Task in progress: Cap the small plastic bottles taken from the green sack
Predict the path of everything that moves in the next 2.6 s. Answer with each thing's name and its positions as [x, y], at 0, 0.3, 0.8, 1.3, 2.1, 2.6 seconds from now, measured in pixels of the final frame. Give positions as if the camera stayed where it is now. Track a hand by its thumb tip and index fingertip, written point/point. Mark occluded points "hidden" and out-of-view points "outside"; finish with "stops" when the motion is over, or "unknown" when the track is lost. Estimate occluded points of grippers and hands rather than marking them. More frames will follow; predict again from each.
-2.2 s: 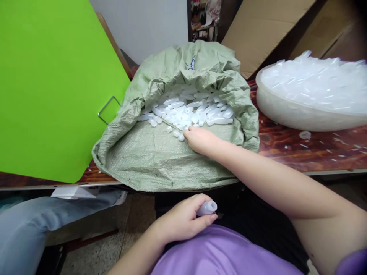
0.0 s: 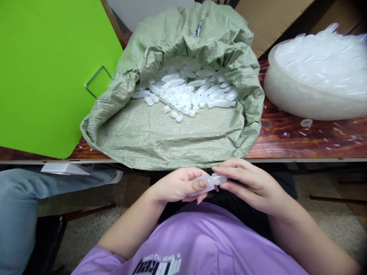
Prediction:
small translucent plastic bottle: [201, 185] [201, 184] [207, 190] [210, 190] [211, 190] hidden
small translucent bottle cap: [220, 180] [218, 184] [223, 192] [224, 192] hidden hidden
left hand: [210, 183]/[209, 190] [215, 195]/[209, 195] [219, 205]/[211, 196] [221, 204]/[211, 200] [210, 196]/[209, 196] [212, 203]/[210, 173]
right hand: [225, 185]/[211, 172] [224, 193]/[210, 183] [227, 189]/[221, 191] [221, 197]/[220, 190] [213, 178]/[214, 192] [234, 139]/[229, 141]

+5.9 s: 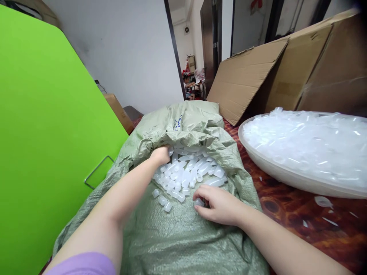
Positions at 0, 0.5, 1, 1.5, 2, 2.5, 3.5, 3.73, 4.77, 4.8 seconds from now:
bunch of small plastic bottles: [170, 151] [162, 184] outside outside outside outside outside outside outside outside
small translucent bottle cap: [199, 202] [205, 192] outside outside outside outside outside outside outside outside
left hand: [168, 159]/[171, 147] [173, 193]/[166, 168] outside/[135, 243] outside outside outside outside outside outside outside
right hand: [199, 208]/[195, 203] [200, 199]/[194, 188] outside outside outside outside outside outside outside outside

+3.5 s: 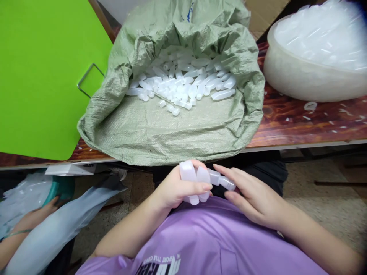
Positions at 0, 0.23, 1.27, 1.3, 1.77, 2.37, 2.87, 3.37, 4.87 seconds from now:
bunch of small plastic bottles: [197, 181] [197, 180] [200, 176] [199, 175] [188, 173] [188, 171] [185, 146] [192, 148] [179, 148]
small translucent bottle cap: [228, 183] [229, 182] [225, 173] [224, 173] [210, 171] [216, 155] [202, 123] [209, 129] [192, 127]
small translucent bottle cap: hidden hidden hidden hidden hidden hidden [210, 148] [213, 149] [202, 146]
left hand: [212, 188]/[205, 173] [212, 189]/[205, 174] [216, 189]/[209, 174] [216, 188]/[209, 173] [203, 180]/[196, 169] [195, 169]/[190, 159] [181, 133]/[183, 135] [190, 135]/[189, 138] [177, 138]/[176, 141]
right hand: [225, 194]/[214, 166] [228, 190]/[218, 167] [227, 172]/[221, 173] [227, 172]/[221, 171] [211, 172]/[213, 180] [184, 111]/[187, 103] [213, 151]/[206, 135] [218, 159]/[208, 152] [201, 151]/[199, 143]

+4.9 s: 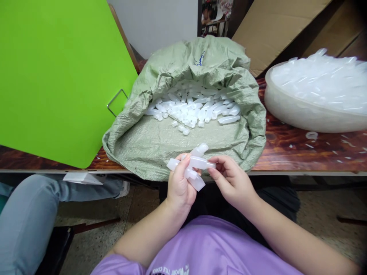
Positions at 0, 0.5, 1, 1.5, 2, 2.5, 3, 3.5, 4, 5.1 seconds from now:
bunch of small plastic bottles: [191, 165] [178, 160] [177, 160] [192, 160] [191, 160] [193, 159] [192, 159] [190, 157] [189, 157] [190, 163]
small translucent bottle cap: [203, 147] [185, 141] [184, 141] [202, 141] [203, 140] [203, 140] [202, 140] [198, 140] [197, 140] [208, 148]
small translucent bottle cap: [212, 166] [194, 155] [195, 154] [215, 157] [215, 157] [216, 151] [215, 152] [213, 148] [212, 148] hidden
small translucent bottle cap: hidden hidden [207, 126] [203, 169] [201, 169] [202, 168] [199, 168] [196, 166] [192, 166] [195, 170]
left hand: [190, 156]/[188, 159] [173, 152]/[174, 153] [172, 152]/[171, 154] [191, 154]/[189, 155] [193, 154]/[191, 155] [191, 152]/[190, 152] [189, 152]/[188, 152] [186, 151]/[186, 153] [188, 154]/[187, 157] [190, 153]/[191, 159]
right hand: [210, 170]/[209, 163] [202, 136]/[201, 135] [204, 135]/[201, 124] [206, 176]/[200, 168] [207, 172]/[202, 168] [201, 177]/[202, 163] [201, 174]/[200, 168] [197, 174]/[196, 163] [194, 166]/[195, 169] [215, 153]/[216, 144]

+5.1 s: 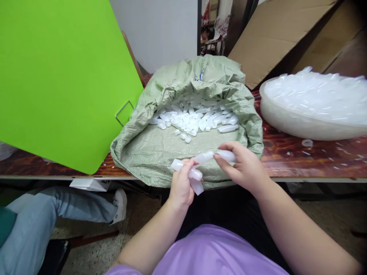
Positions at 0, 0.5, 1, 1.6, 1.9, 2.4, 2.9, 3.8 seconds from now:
bunch of small plastic bottles: [193, 169] [218, 212] [216, 192] [221, 222] [216, 214] [205, 204] [219, 207] [217, 213]
small translucent bottle cap: [188, 140] [188, 140] [188, 140] [188, 140] [185, 137] [218, 187] [231, 207] [227, 214]
left hand: [193, 159]/[194, 165] [226, 207]/[228, 220] [222, 176]/[220, 179] [232, 231]/[236, 221] [224, 223]/[224, 213] [218, 217]/[209, 213] [220, 209]/[217, 209] [222, 223]/[217, 221]
right hand: [216, 159]/[217, 151] [216, 230]/[214, 212] [228, 183]/[227, 180] [219, 176]/[217, 177] [192, 140]/[186, 141] [218, 188]/[210, 180] [237, 215]/[227, 207] [226, 213]/[224, 210]

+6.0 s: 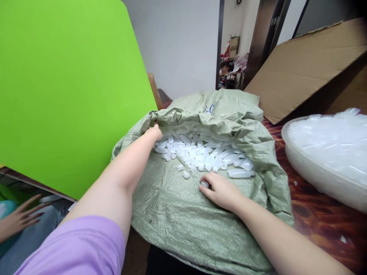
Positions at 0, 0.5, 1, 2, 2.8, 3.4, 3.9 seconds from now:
green woven sack: [205, 172] [204, 169] [209, 169] [215, 165] stops
left hand: [165, 135]/[160, 130] [157, 132]/[152, 126] [168, 143]/[161, 142] [167, 151]/[167, 144] [165, 158]/[169, 147] [164, 151]/[164, 148] [163, 159]/[158, 147]

